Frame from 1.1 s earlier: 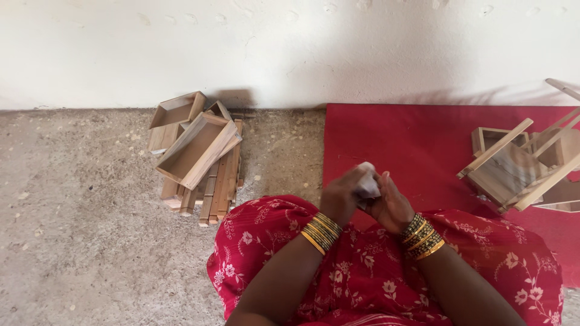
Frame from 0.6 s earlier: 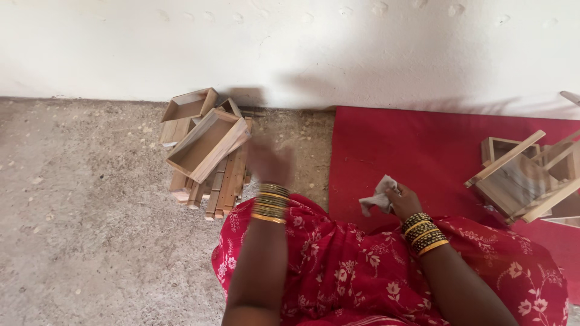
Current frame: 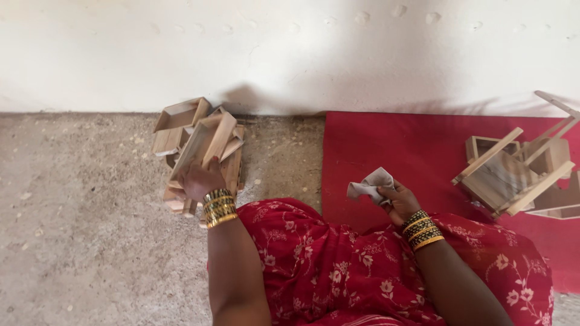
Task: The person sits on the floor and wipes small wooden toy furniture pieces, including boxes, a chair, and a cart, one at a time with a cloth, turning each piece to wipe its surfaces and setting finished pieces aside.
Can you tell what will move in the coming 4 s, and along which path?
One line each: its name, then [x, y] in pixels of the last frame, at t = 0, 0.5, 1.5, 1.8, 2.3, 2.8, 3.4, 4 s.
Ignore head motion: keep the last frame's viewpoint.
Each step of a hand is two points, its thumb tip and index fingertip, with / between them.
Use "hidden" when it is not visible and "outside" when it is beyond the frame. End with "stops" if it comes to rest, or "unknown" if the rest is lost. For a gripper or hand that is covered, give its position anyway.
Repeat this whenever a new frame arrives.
grey-white wiping cloth: [372, 187] [385, 179] [375, 182] [392, 172] [393, 173] [343, 206] [396, 191] [394, 218]
shallow rectangular wooden tray: [203, 150] [346, 160] [374, 188] [371, 185] [375, 186] [361, 175] [382, 192] [385, 250]
left hand: [215, 158]/[203, 165] [326, 172]/[327, 183] [341, 185]/[343, 210] [342, 188]/[344, 210] [346, 191]/[344, 210] [325, 182]/[337, 188] [327, 178]/[327, 185] [351, 202]/[354, 194]
right hand: [381, 186]/[377, 179] [398, 177]/[393, 166] [367, 191]/[364, 192] [382, 181]/[378, 173] [373, 186]/[374, 178] [344, 219]/[341, 213] [407, 174]/[396, 188] [395, 212]/[392, 192]

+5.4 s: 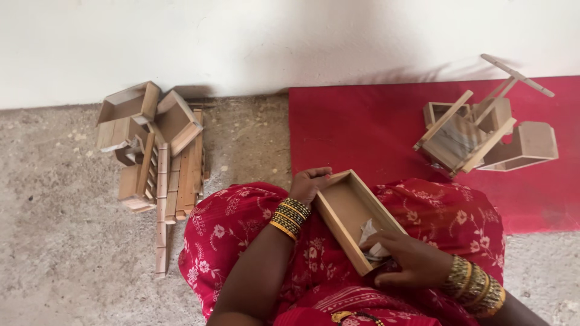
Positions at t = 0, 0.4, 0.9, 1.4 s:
grey-white wiping cloth: [372, 240] [418, 185] [467, 127] [455, 123]
shallow rectangular wooden tray: [359, 220] [393, 156] [484, 105] [461, 117]
left hand: [330, 177]/[331, 172] [308, 159]/[314, 160] [321, 171]/[323, 169] [319, 162]/[315, 158]
right hand: [380, 273]/[367, 251] [397, 197]/[398, 197] [458, 123]/[471, 111] [440, 125]/[446, 122]

